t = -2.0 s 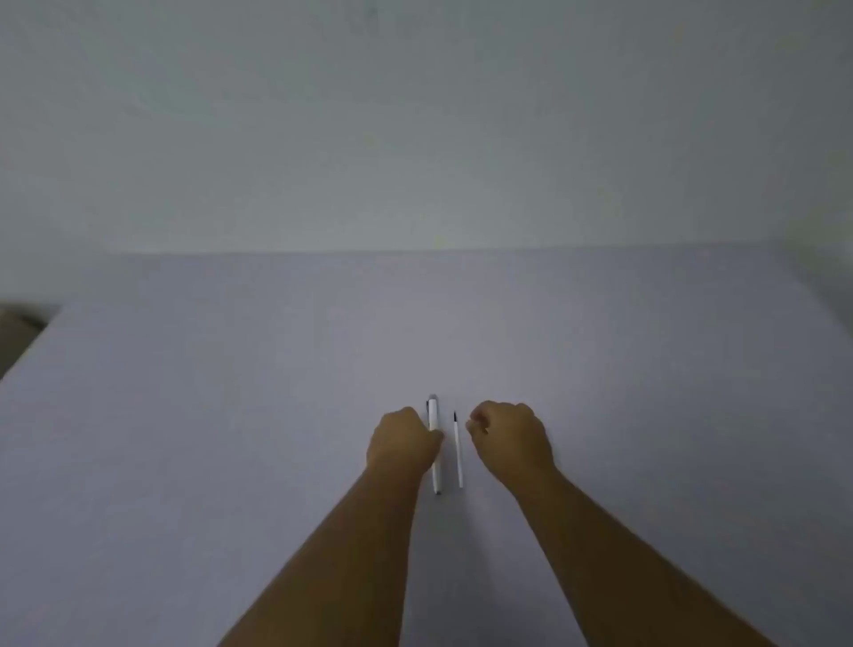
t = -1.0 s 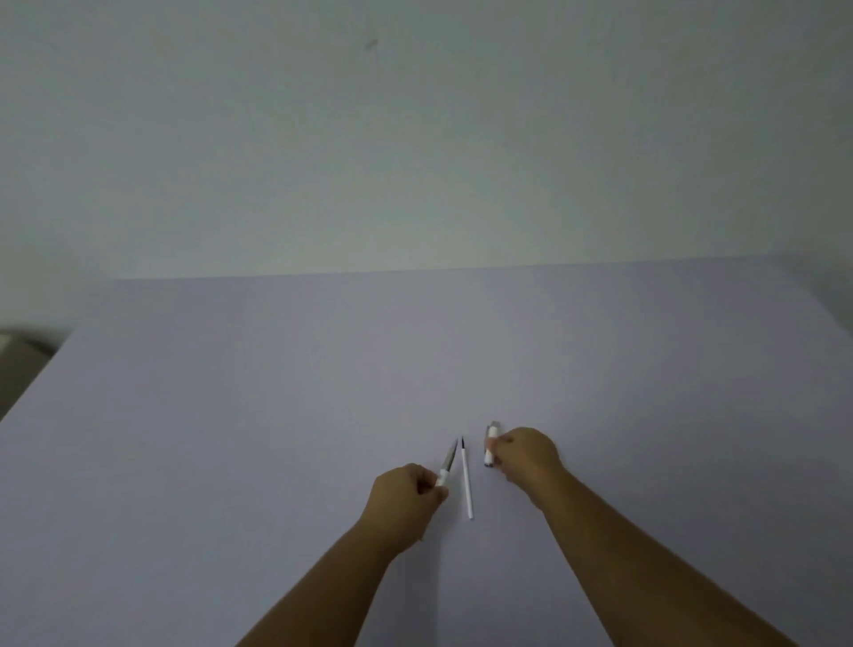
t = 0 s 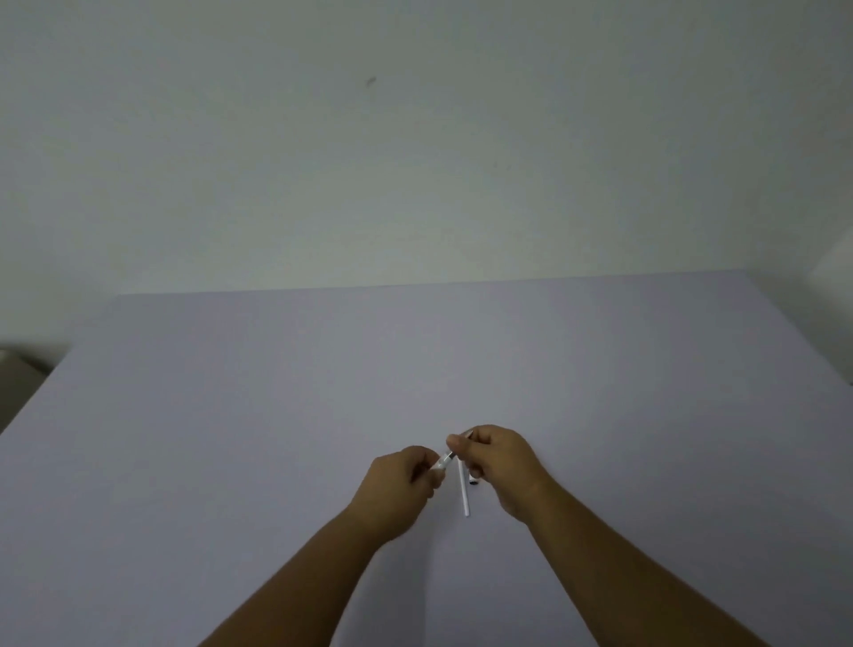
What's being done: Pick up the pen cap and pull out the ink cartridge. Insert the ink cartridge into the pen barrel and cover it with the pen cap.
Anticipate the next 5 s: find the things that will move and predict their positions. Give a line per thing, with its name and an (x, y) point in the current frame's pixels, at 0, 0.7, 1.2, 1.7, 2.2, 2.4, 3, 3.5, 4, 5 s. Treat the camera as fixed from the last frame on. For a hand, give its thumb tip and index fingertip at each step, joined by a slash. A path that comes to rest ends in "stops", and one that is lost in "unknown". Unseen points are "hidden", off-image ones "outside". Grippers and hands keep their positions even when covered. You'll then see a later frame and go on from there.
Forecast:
white pen barrel: (437, 466) (439, 460) (445, 451) (449, 448) (448, 446) (445, 444) (441, 439) (427, 428) (420, 434) (433, 438)
silver pen tip section: (457, 447) (462, 458) (464, 454) (483, 446) (473, 447) (472, 445) (467, 437) (491, 396) (498, 459) (481, 468)
left hand: (435, 465)/(442, 472) (434, 450)/(440, 458) (443, 441)/(448, 443) (445, 438)/(449, 438) (443, 436)/(448, 439) (440, 434)/(444, 436) (436, 430)/(438, 439) (426, 423)/(446, 417) (422, 431)/(438, 427) (435, 434)/(448, 428)
right hand: (447, 439)/(450, 451) (456, 454)/(462, 461) (460, 446)/(461, 448) (466, 452)/(468, 443) (466, 434)/(467, 442) (460, 431)/(463, 436) (459, 425)/(460, 439) (479, 397)/(480, 386) (498, 464)/(494, 457) (462, 425)/(458, 425)

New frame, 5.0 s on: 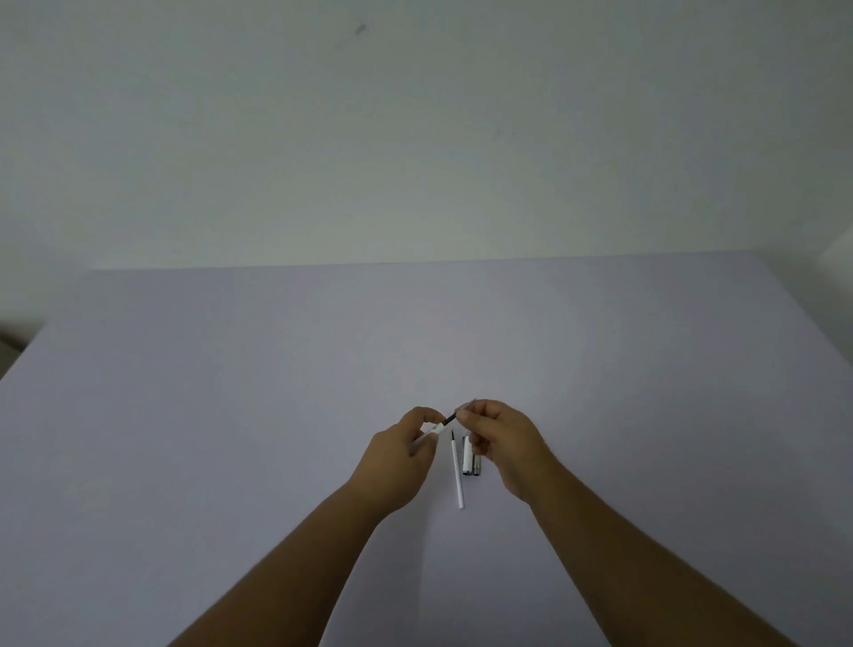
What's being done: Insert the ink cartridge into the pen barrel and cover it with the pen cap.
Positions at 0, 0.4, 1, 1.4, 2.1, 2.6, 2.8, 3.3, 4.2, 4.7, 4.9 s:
white pen barrel: (426, 431) (413, 439) (409, 444) (397, 448) (384, 450) (402, 451) (411, 450) (424, 438) (407, 446) (403, 450) (400, 451)
silver pen tip section: (477, 462) (477, 462) (477, 462) (477, 462) (477, 462) (477, 462) (477, 462) (477, 462) (477, 462) (478, 443) (478, 436)
white ink cartridge: (457, 471) (457, 471) (457, 471) (458, 473) (429, 415) (454, 426) (465, 425) (443, 431) (428, 438) (425, 443) (422, 444)
clear ink cartridge with dark ink: (446, 422) (497, 456) (495, 474) hidden hidden (493, 467) stops
left hand: (429, 427)/(443, 420) (417, 435)/(428, 427) (411, 437)/(420, 432) (400, 439)/(407, 432) (392, 442)/(399, 444) (413, 445)/(418, 446) (424, 443)/(430, 446) (436, 432)/(441, 429) (424, 434)/(425, 445) (420, 439)/(421, 448) (417, 440)/(417, 449)
right hand: (457, 417)/(454, 417) (495, 434)/(499, 450) (485, 425)/(494, 441) (451, 419)/(462, 418) (461, 388)/(450, 399) (494, 407)/(482, 412) (506, 410)/(493, 414) (470, 415)/(462, 424) (483, 444)/(493, 454) (477, 444)/(489, 458) (478, 426)/(484, 447)

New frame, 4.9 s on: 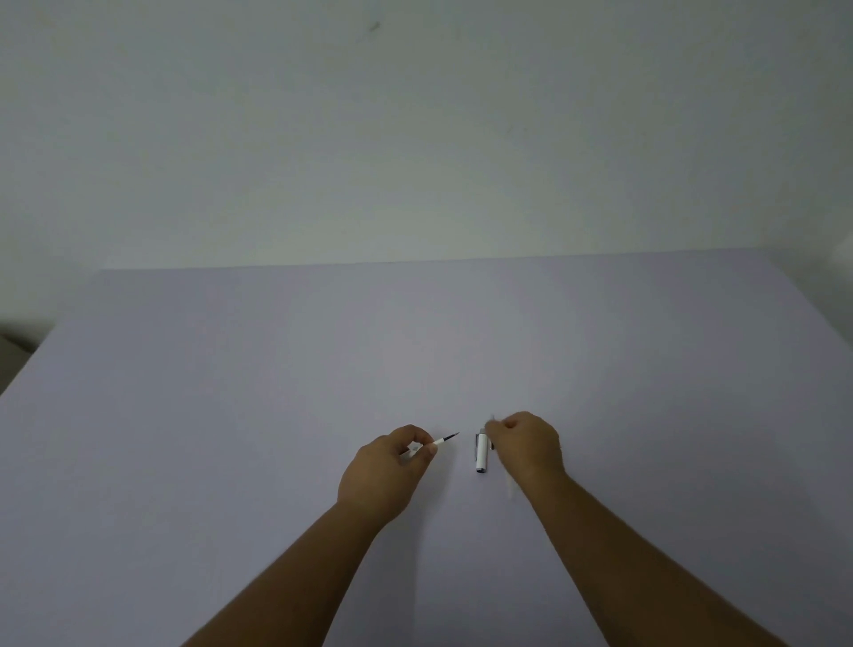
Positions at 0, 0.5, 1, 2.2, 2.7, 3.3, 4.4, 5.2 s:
white pen barrel: (416, 448) (423, 434) (438, 429) (453, 420) (458, 419) (459, 427) (459, 426) (429, 430)
silver pen tip section: (493, 434) (474, 401) (479, 412) (485, 420) (489, 423) (492, 431) (492, 428) (459, 419)
left hand: (433, 437)/(433, 446) (442, 420)/(441, 428) (458, 421)/(455, 420) (470, 420)/(468, 409) (472, 419)/(467, 409) (476, 426)/(471, 415) (479, 427)/(477, 414) (442, 428)/(444, 426)
right hand: (492, 423)/(498, 444) (482, 396)/(475, 394) (475, 411)/(475, 404) (481, 397)/(483, 420) (478, 398)/(485, 432) (479, 405)/(484, 438) (482, 424)/(486, 437) (495, 400)/(498, 408)

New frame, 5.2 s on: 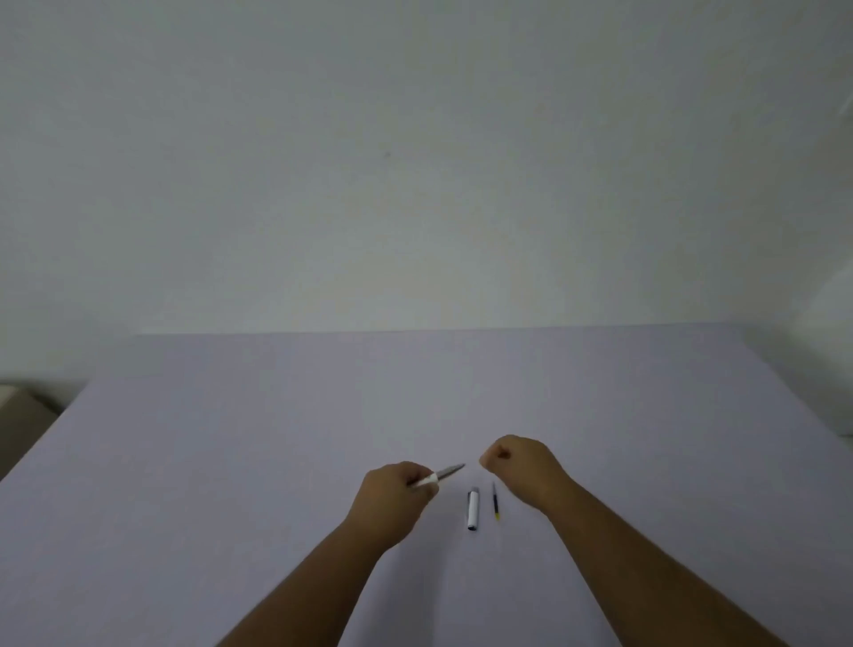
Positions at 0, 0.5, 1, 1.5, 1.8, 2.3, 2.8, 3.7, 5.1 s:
white pen barrel: (424, 482) (415, 484) (439, 478) (455, 487) (458, 489) (461, 482) (459, 510) (476, 536) (475, 538)
white pen cap: (473, 510) (470, 521) (488, 440) (505, 444) (479, 463) (478, 458) (470, 465) (474, 485) (472, 487)
silver pen tip section: (450, 471) (436, 465) (459, 460) (475, 467) hidden hidden hidden hidden hidden
left hand: (436, 479)/(437, 478) (425, 480)/(427, 479) (444, 469)/(451, 476) (459, 479)/(470, 487) (459, 481)/(469, 486) (458, 477)/(471, 479) (466, 490)/(467, 488) (476, 513)/(471, 512) (462, 512)/(460, 510)
right hand: (483, 456)/(487, 464) (472, 485)/(477, 478) (499, 424)/(492, 427) (517, 427)/(510, 429) (486, 443)/(480, 449) (484, 438)/(478, 447) (506, 456)/(496, 468) (490, 513)/(490, 514) (493, 510)/(498, 516)

